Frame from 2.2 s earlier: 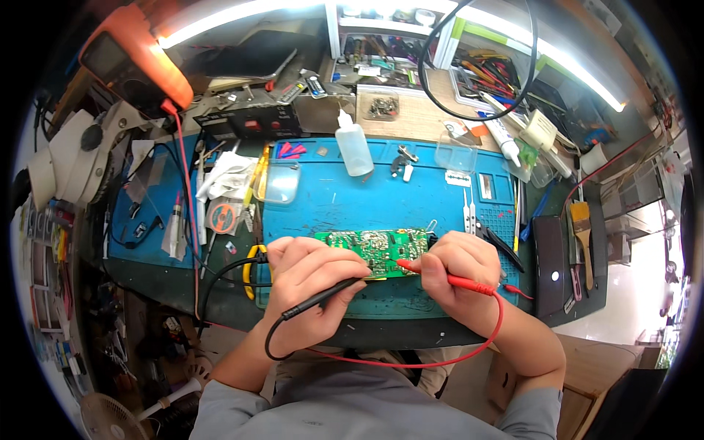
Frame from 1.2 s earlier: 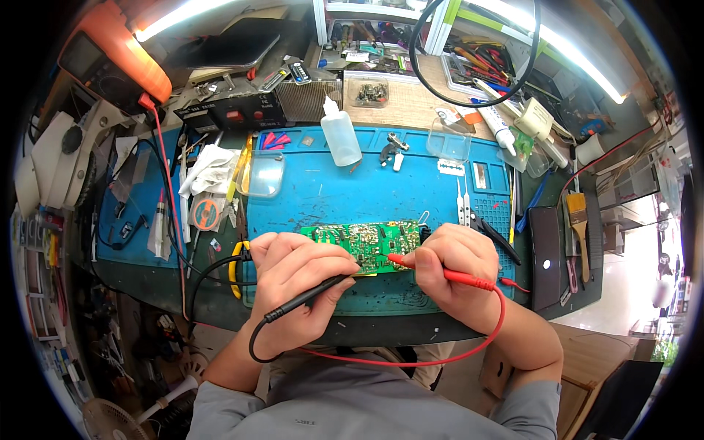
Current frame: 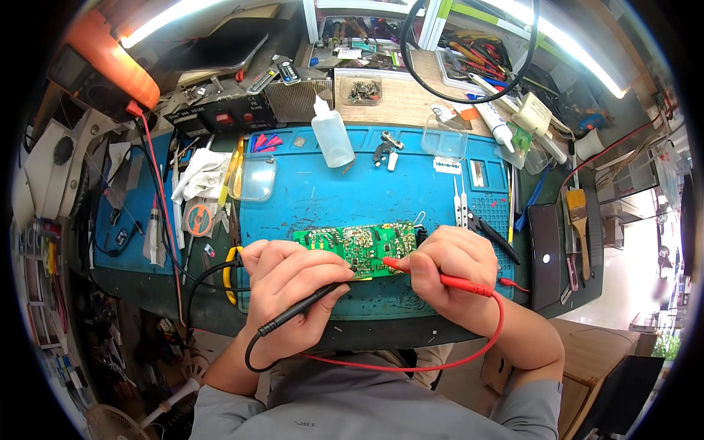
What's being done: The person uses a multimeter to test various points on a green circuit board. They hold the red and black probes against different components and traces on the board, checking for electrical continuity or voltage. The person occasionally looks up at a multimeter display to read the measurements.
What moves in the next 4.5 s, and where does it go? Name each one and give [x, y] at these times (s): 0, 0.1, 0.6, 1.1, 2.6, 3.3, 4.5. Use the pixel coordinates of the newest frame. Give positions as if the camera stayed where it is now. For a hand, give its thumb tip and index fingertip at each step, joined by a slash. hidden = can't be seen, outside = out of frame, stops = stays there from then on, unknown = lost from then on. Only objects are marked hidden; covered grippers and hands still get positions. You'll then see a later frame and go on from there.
black multimeter probe: [300, 307] [302, 307] [301, 307] [304, 306] [307, 303] [321, 296] [309, 303]

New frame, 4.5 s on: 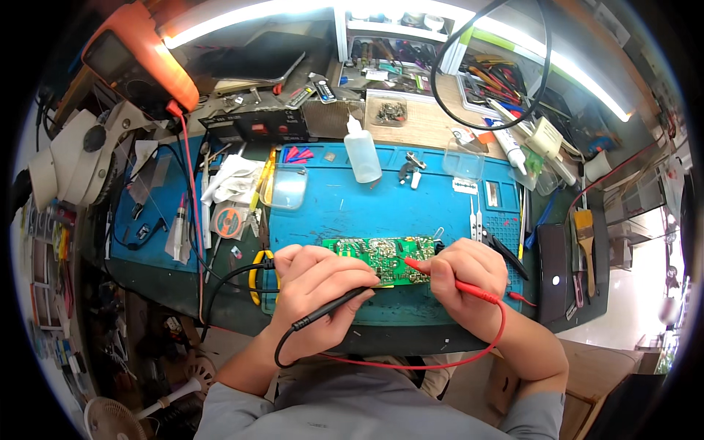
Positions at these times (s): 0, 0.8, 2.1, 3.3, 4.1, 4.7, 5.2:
red multimeter probe: [462, 286] [461, 291] [460, 291] [462, 301] [461, 303] [463, 299] [462, 296]
right hand: [425, 260]/[432, 269] [423, 264]/[430, 275] [421, 265]/[430, 273] [424, 271]/[435, 283] [421, 275]/[429, 283] [423, 274]/[428, 279] [426, 271]/[430, 279]

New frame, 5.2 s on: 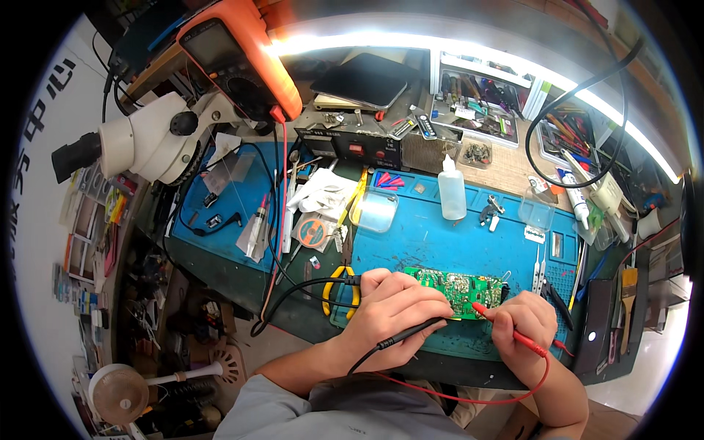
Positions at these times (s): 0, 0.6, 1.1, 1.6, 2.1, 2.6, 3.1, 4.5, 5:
red multimeter probe: [517, 337] [511, 340] [510, 342] [512, 348] [511, 346] [516, 343] [513, 345] [519, 349] [519, 354]
black multimeter probe: [410, 331] [395, 333] [394, 333] [394, 333] [394, 333] [408, 329] [397, 334] [401, 358] [396, 357]
right hand: [492, 309]/[493, 317] [483, 312]/[493, 320] [482, 312]/[491, 320] [485, 316]/[490, 326] [488, 316]/[492, 324] [491, 315]/[490, 322] [488, 316]/[492, 324] [495, 324]/[490, 325] [490, 322]/[490, 328]

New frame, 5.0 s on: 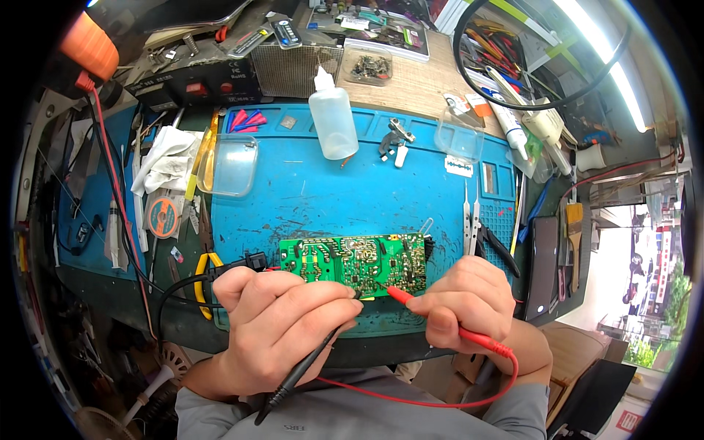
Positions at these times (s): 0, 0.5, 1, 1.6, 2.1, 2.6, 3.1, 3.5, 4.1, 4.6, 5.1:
red multimeter probe: [465, 334] [464, 334] [465, 333] [467, 336] [461, 336] [462, 343] [454, 346] [454, 348] [455, 349] [458, 342] [455, 331]
black multimeter probe: [305, 364] [303, 362] [304, 362] [302, 361] [301, 358] [298, 354] [298, 353] [298, 356] [303, 351] [310, 348] [318, 337]
right hand: [417, 297]/[419, 304] [418, 297]/[419, 304] [418, 298]/[420, 303] [421, 297]/[421, 304] [416, 299]/[420, 307] [413, 310]/[419, 314] [405, 314]/[411, 316] [406, 316]/[410, 317] [407, 315]/[411, 317] [411, 312]/[412, 314] [412, 306]/[412, 308]

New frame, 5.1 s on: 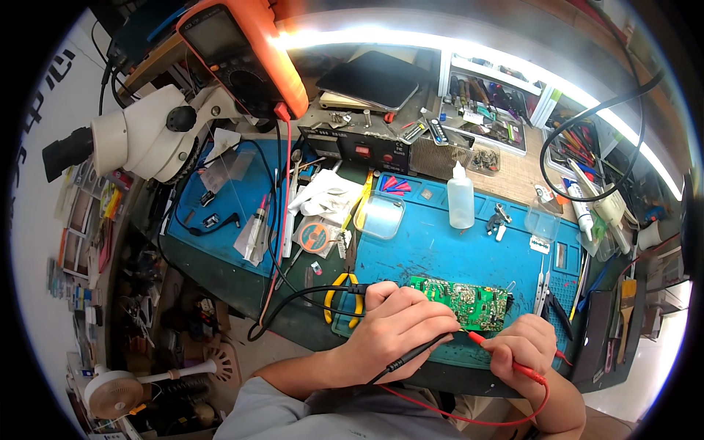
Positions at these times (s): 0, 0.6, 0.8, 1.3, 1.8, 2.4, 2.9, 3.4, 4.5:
red multimeter probe: [516, 366] [548, 353] [544, 354] [542, 349] [542, 342] [542, 340] [538, 342] [538, 345] hidden
black multimeter probe: [417, 352] [400, 352] [398, 351] [401, 351] [413, 346] [416, 344] [403, 344] stops
right hand: [490, 341]/[489, 344] [524, 319]/[526, 333] [518, 321]/[519, 333] [516, 317]/[520, 330] [522, 314]/[520, 330] [521, 314]/[518, 331] [515, 315]/[519, 330] [514, 315]/[519, 328] unknown

